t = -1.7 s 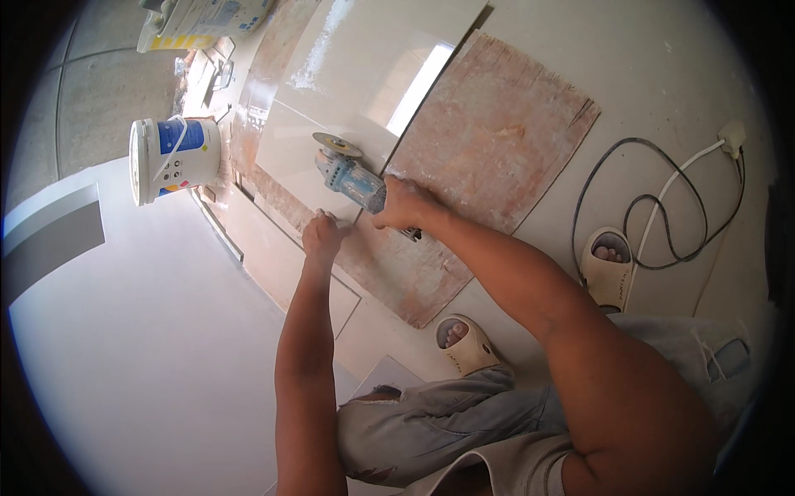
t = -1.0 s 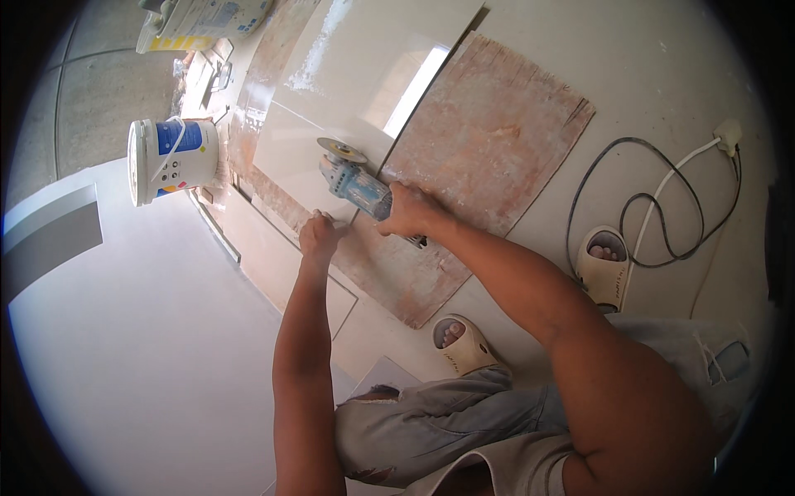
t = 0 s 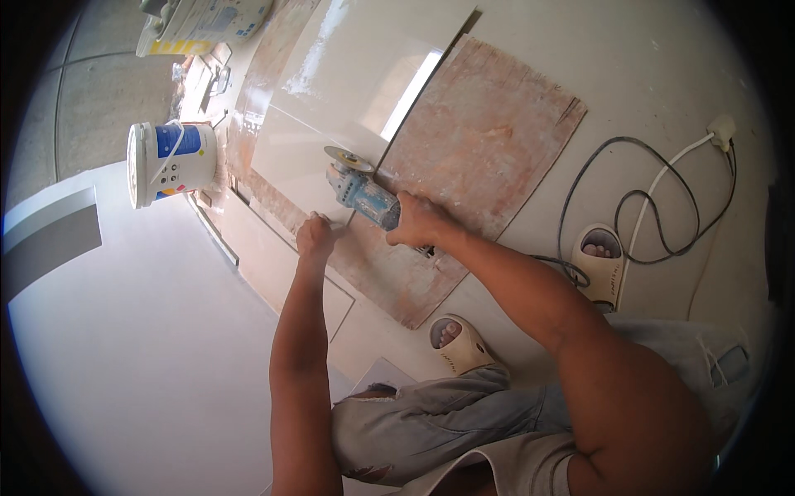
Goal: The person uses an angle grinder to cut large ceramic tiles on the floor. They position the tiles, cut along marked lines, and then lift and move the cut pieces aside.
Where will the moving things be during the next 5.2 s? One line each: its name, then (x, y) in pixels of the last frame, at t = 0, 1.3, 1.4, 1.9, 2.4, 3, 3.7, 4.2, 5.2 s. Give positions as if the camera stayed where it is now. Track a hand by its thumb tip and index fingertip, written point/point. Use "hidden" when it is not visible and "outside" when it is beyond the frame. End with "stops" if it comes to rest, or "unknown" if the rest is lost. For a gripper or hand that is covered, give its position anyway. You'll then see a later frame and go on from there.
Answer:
blue angle grinder: (369, 198) (377, 204) (376, 205) (372, 201) (370, 201) (371, 207) (369, 202) (363, 203) (272, 136)
left hand: (344, 232)/(325, 229) (342, 231)/(318, 224) (341, 230)/(317, 223) (339, 231)/(318, 225) (355, 218)/(349, 215) (400, 212)/(406, 217) (398, 208)/(403, 211) (352, 223)/(370, 226) (387, 245)/(330, 215)
right hand: (392, 240)/(404, 203) (402, 248)/(412, 211) (402, 248)/(413, 211) (396, 242)/(406, 207) (394, 243)/(405, 207) (401, 237)/(404, 213) (400, 235)/(403, 210) (389, 244)/(397, 205) (286, 168)/(301, 136)

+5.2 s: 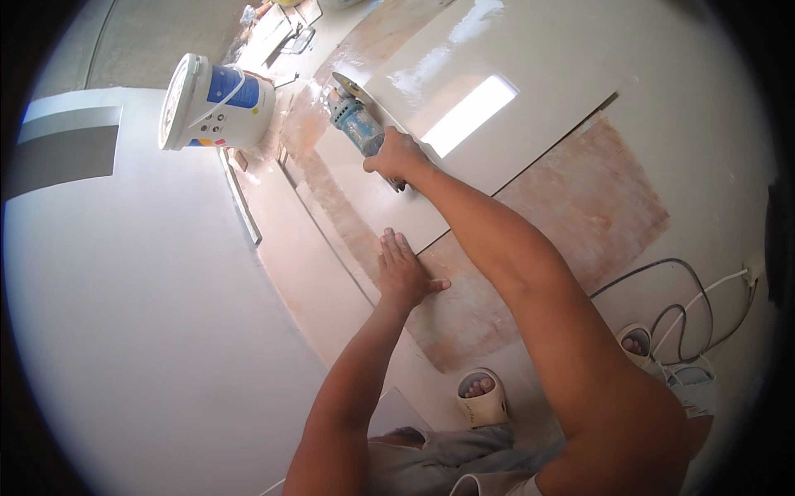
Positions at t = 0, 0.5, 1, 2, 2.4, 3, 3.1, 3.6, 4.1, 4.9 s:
right hand: (368, 169)/(391, 140) (362, 157)/(383, 129) (362, 157)/(382, 131) (363, 155)/(381, 132) (367, 150)/(385, 139) (369, 148)/(385, 142) (368, 148)/(384, 142) (364, 156)/(381, 141) (363, 157)/(381, 140) (368, 162)/(385, 144)

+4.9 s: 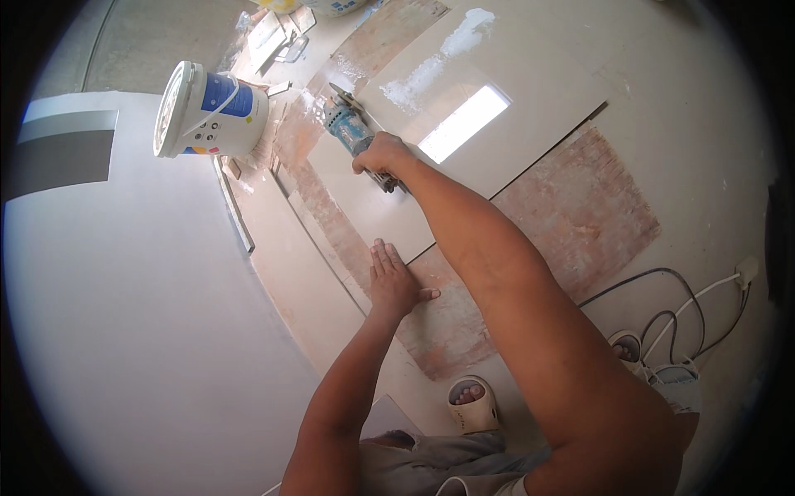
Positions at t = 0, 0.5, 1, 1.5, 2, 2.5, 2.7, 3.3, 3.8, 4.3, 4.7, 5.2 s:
blue angle grinder: (352, 131) (353, 134) (354, 135) (356, 138) (359, 139) (360, 141) (361, 141) (364, 144) (364, 147) (367, 152) (397, 201) (433, 225)
right hand: (358, 172)/(375, 154) (361, 176)/(378, 157) (362, 177)/(379, 158) (364, 180)/(382, 159) (366, 181)/(385, 165) (367, 184)/(386, 167) (369, 186)/(386, 164) (371, 189)/(389, 168) (373, 192)/(392, 168) (378, 195)/(395, 164) (411, 247)/(429, 211) (439, 272)/(456, 233)

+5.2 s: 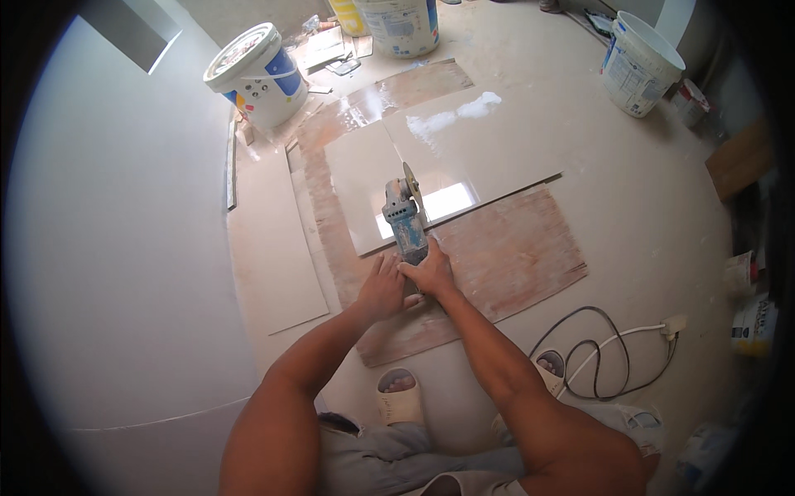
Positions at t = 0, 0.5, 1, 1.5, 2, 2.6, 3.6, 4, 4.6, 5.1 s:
blue angle grinder: (407, 227) (429, 222) (426, 221) (423, 217) (389, 191) (376, 164) (378, 163) (377, 163) (378, 164) (388, 167)
left hand: (419, 299)/(403, 261) (431, 299)/(415, 262) (431, 301)/(414, 264) (408, 285)/(386, 244) (381, 285)/(354, 247) (375, 292)/(350, 251) (371, 294)/(350, 251) (372, 293)/(350, 251) (375, 294)/(351, 252) (384, 293)/(359, 251)
right hand: (401, 264)/(421, 241) (413, 259)/(435, 241) (412, 260)/(435, 240) (413, 257)/(436, 230) (388, 229)/(408, 210) (374, 200)/(392, 186) (373, 197)/(390, 186) (371, 196)/(389, 187) (374, 197)/(389, 191) (382, 197)/(393, 197)

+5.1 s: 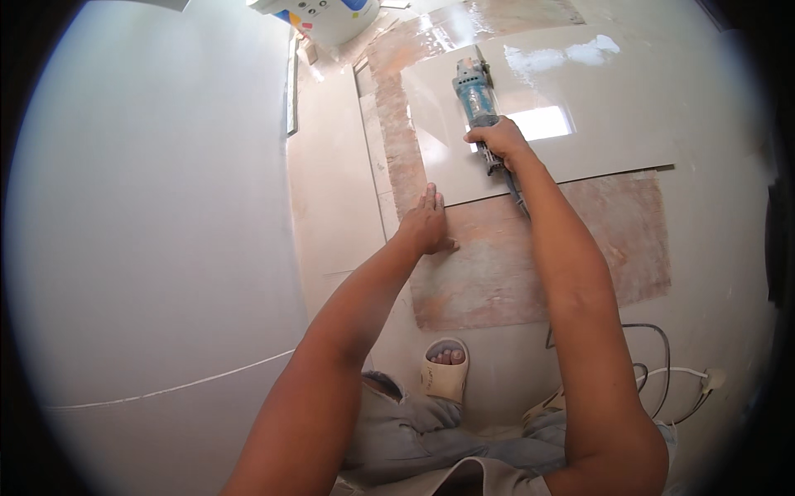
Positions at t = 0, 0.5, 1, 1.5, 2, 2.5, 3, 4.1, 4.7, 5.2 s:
blue angle grinder: (478, 102) (474, 102) (467, 104) (469, 109) (469, 113) (470, 118) (472, 123) (471, 134) (476, 134) (478, 142)
left hand: (454, 248)/(434, 193) (451, 247)/(430, 193) (443, 244)/(421, 190) stops
right hand: (467, 138)/(481, 138) (463, 143)/(478, 140) (456, 147)/(479, 136) (458, 151)/(479, 140) (460, 156)/(483, 143) (460, 160)/(485, 145) (463, 169)/(487, 153) (462, 179)/(488, 162) (466, 181)/(492, 167) (469, 188)/(494, 172)

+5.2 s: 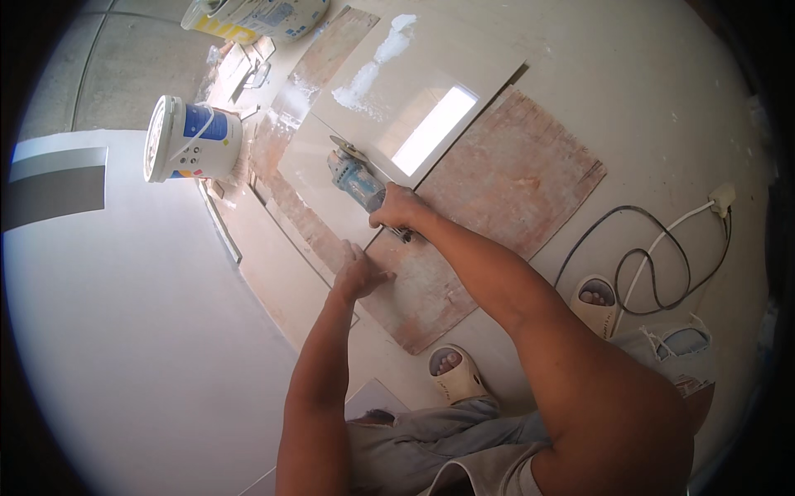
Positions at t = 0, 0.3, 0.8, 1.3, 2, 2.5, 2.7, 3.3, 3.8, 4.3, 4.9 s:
blue angle grinder: (360, 184) (362, 186) (365, 189) (368, 192) (371, 193) (373, 196) (374, 198) (376, 200) (379, 203) (385, 210) (391, 216)
left hand: (393, 278)/(350, 246) (392, 278)/(350, 247) (393, 276)/(349, 245) (393, 276)/(349, 245) (392, 275)/(348, 243) (391, 276)/(348, 245) (392, 276)/(350, 247) (380, 266)/(349, 242) stops
right hand: (375, 224)/(392, 195) (377, 226)/(394, 196) (381, 231)/(397, 200) (384, 234)/(400, 202) (387, 237)/(404, 204) (390, 240)/(406, 207) (394, 242)/(409, 211) (396, 244)/(410, 210) (398, 247)/(411, 214) (403, 253)/(416, 218) (408, 260)/(421, 223)

